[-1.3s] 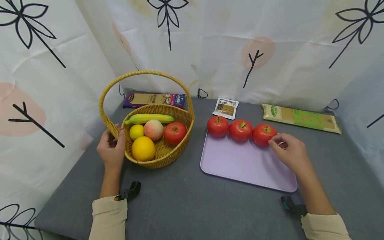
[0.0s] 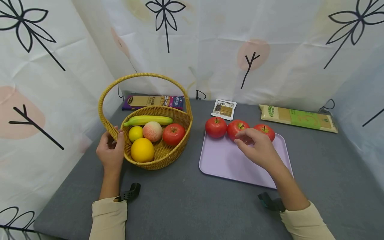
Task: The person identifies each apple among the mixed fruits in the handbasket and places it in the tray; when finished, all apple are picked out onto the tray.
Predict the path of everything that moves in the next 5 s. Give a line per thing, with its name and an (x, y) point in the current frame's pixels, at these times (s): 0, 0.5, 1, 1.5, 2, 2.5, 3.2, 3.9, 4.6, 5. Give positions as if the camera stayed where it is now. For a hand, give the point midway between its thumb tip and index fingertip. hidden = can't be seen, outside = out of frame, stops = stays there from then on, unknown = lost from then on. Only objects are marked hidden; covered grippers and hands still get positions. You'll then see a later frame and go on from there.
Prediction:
right hand: (236, 140) (223, 141) (216, 144) (211, 144) (206, 145) (204, 147) (203, 149) (204, 148) (196, 144) (184, 141)

